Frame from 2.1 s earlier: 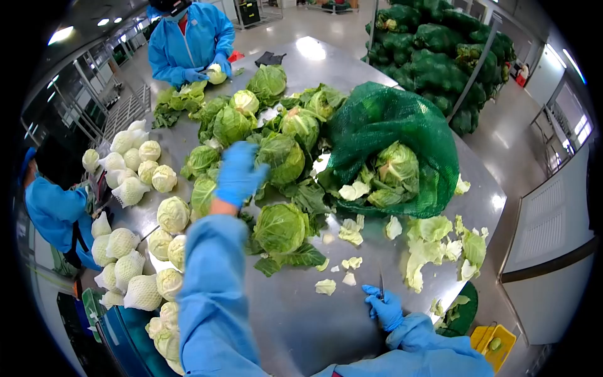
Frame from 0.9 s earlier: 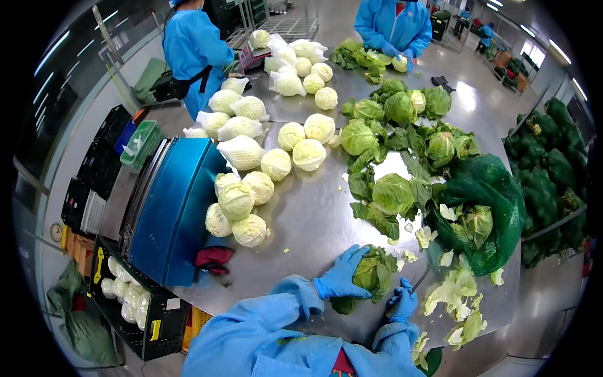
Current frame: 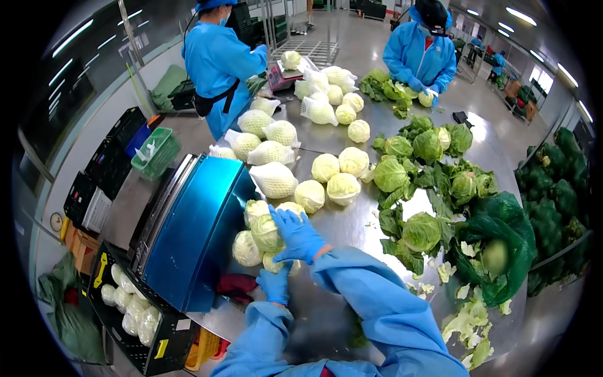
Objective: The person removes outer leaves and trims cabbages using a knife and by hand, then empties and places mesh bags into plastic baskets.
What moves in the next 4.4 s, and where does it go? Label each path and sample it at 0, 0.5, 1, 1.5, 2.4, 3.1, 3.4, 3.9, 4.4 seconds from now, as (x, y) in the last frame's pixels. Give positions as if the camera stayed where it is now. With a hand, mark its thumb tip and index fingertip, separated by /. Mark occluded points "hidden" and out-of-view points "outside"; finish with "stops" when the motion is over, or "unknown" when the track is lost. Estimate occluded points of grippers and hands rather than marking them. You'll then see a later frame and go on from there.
leafy green cabbage: (358, 330) (358, 330) (358, 330) (358, 330) (358, 330) (358, 330) (358, 330) (367, 309) (396, 310)
pale green trimmed cabbage: (269, 232) (294, 189) (341, 136) (325, 167) stops
white trimmed cabbage: (281, 262) (304, 249) (310, 142) (307, 152) stops
white trimmed cabbage: (248, 248) (248, 248) (248, 248) (248, 248) (333, 150) (338, 141) (356, 146) stops
left hand: (289, 264)/(269, 266) (319, 260)/(299, 241) (321, 140)/(301, 143) (283, 179)/(275, 168) (344, 163)/(323, 134) (346, 137)/(324, 125) (360, 160)/(345, 143) (372, 295)/(372, 282) (421, 327)/(430, 303)
right hand: (276, 252)/(274, 208) (291, 202)/(309, 165) (331, 139)/(353, 122) (305, 177)/(299, 165) (409, 227)/(422, 196) (434, 300)/(445, 285) (425, 314)/(434, 306) (419, 332)/(434, 321) (422, 332)/(427, 324)

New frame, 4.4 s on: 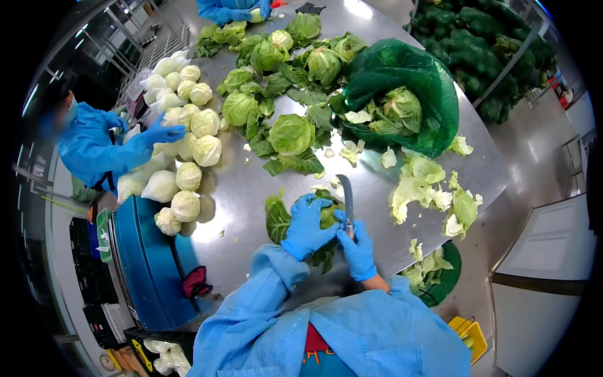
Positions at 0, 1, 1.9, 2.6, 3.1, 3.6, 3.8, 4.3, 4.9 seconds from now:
knife: (348, 207) (313, 192) (291, 235) (319, 212) (336, 165) (336, 181) (336, 188) (335, 207) (346, 205)
leafy green cabbage: (318, 219) (277, 240) (277, 232) (254, 250) (257, 242) (309, 210) (315, 207) (324, 210) (328, 225)
large dark green cabbage leaf: hidden (329, 192) (323, 195) (323, 195) (372, 193) hidden hidden hidden hidden
cabbage stem with outer leaves: hidden hidden hidden (277, 218) (331, 200) hidden hidden hidden hidden
left hand: (336, 227)/(327, 198) (288, 253)/(258, 218) (287, 243)/(262, 210) (254, 265)/(231, 236) (255, 253)/(233, 229) (315, 222)/(283, 199) (327, 218)/(297, 180) (321, 230)/(308, 191) (324, 247)/(322, 217)
right hand: (340, 232)/(341, 221) (315, 207)/(318, 204) (301, 249)/(303, 241) (311, 232)/(306, 222) (331, 191)/(327, 176) (400, 240)/(406, 224) (382, 236)/(387, 222) (331, 222)/(328, 215) (343, 228)/(343, 225)

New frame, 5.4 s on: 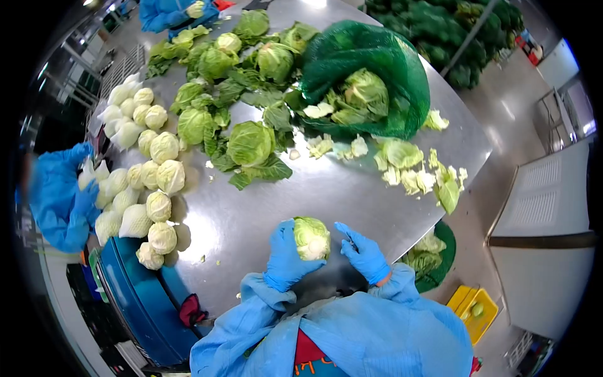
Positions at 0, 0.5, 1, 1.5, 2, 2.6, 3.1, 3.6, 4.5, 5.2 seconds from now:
knife: (349, 240) (317, 232) (338, 205) (405, 210) (307, 231) (302, 209) (304, 224) (299, 209) (353, 196) (314, 215)
leafy green cabbage: (309, 239) (308, 236) (317, 238) (295, 245) (301, 234) (303, 228) (297, 232) (299, 226) (275, 230) (303, 220)
light green cabbage leaf: hidden hidden (332, 214) (387, 203) (391, 194) stops
left hand: (322, 262)/(294, 223) (324, 258)/(289, 221) (334, 252)/(298, 221) (301, 268)/(276, 224) (318, 249)/(282, 219) (320, 234)/(287, 212) (307, 245)/(278, 216) (312, 232)/(283, 210) (280, 236)/(265, 233) (318, 238)/(284, 205)
right hand: (341, 243)/(341, 225) (320, 244)/(325, 217) (338, 210)/(343, 196) (391, 211)/(399, 197) (315, 241)/(314, 211) (311, 220)/(311, 207) (315, 231)/(312, 207) (310, 219)/(310, 201) (349, 210)/(363, 196) (317, 227)/(326, 200)

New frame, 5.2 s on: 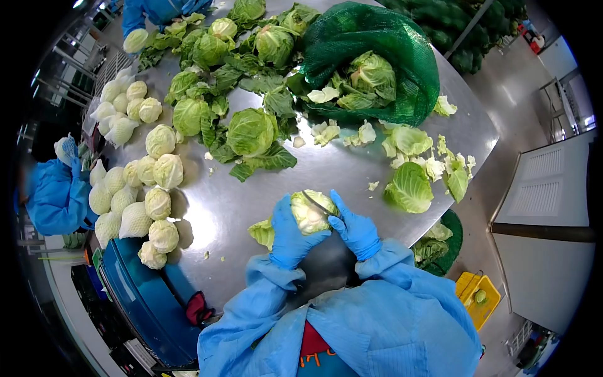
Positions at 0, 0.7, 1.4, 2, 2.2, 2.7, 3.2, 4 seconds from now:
knife: (322, 207) (323, 180) (349, 199) (334, 202) (333, 192) (327, 174) (356, 166) (331, 193)
leafy green cabbage: (311, 213) (317, 210) (319, 214) (326, 203) (329, 198) (319, 196) (307, 207) (303, 219)
left hand: (327, 232)/(290, 197) (335, 231)/(298, 193) (317, 241)/(302, 190) (340, 218)/(315, 183) (343, 207)/(328, 190) (339, 200)/(324, 175) (301, 221)/(288, 184) (314, 244)/(283, 202)
right hand: (327, 220)/(335, 191) (328, 193)/(330, 179) (341, 199)/(348, 181) (338, 212)/(345, 183) (339, 206)/(340, 185) (341, 182)/(344, 172) (359, 174)/(358, 169) (320, 213)/(327, 193)

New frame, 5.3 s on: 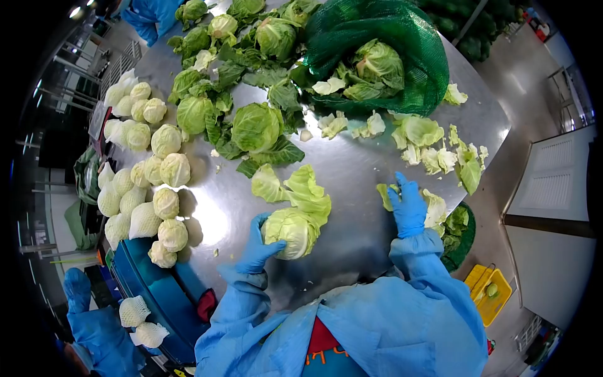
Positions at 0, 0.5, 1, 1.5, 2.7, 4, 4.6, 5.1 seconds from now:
knife: (399, 193) (313, 211) (377, 204) (333, 224) (322, 202) (355, 216) (348, 203) (406, 198)
leafy green cabbage: (289, 234) (293, 239) (302, 236) (314, 227) (312, 220) (313, 229) (328, 225) (314, 232)
left hand: (286, 244)/(270, 215) (290, 249)/(277, 220) (278, 228)/(266, 215) (323, 250)/(295, 209) (332, 233)/(297, 208) (333, 251)/(295, 210) (347, 241)/(333, 195) (328, 253)/(305, 213)
right hand: (388, 190)/(397, 178) (314, 233)/(312, 221) (369, 201)/(370, 194) (340, 239)/(344, 246) (325, 216)/(340, 219) (340, 222)/(347, 206) (338, 208)/(346, 203) (388, 200)/(398, 183)

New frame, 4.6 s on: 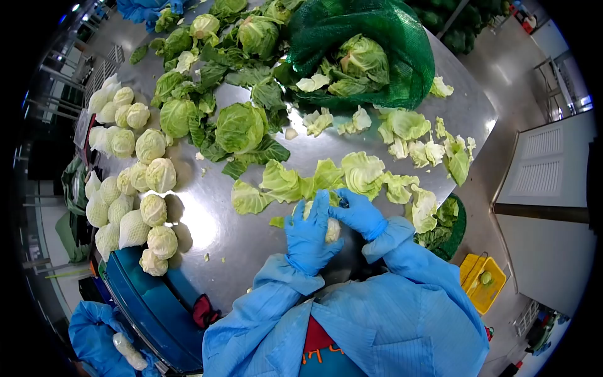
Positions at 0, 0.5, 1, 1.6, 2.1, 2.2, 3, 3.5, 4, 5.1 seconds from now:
knife: (337, 201) (395, 193) (323, 221) (340, 199) (354, 210) (359, 199) (346, 218) (338, 218) (352, 197) (421, 205)
leafy green cabbage: (318, 224) (304, 231) (308, 235) (319, 228) (320, 223) (316, 223) (317, 226) (314, 225) (303, 232) (272, 241)
bunch of pale cabbage leaves: (325, 180) (325, 180) (325, 180) (325, 180) (325, 180) (325, 180) (325, 180) (325, 180) (325, 180) (419, 185)
left hand: (339, 239)/(322, 193) (320, 252)/(294, 213) (326, 245)/(305, 209) (333, 244)/(315, 202) (336, 241)/(313, 200) (333, 243)/(310, 200) (333, 244)/(313, 203) (332, 243)/(310, 201) (314, 255)/(287, 215) (275, 246)/(245, 218)
right hand: (327, 205)/(335, 200) (377, 195)/(386, 177) (326, 233)/(318, 215) (333, 223)/(326, 208) (347, 219)/(344, 210) (347, 217)/(345, 207) (339, 224)/(338, 218) (332, 226)/(329, 212) (340, 216)/(342, 198) (403, 203)/(411, 189)

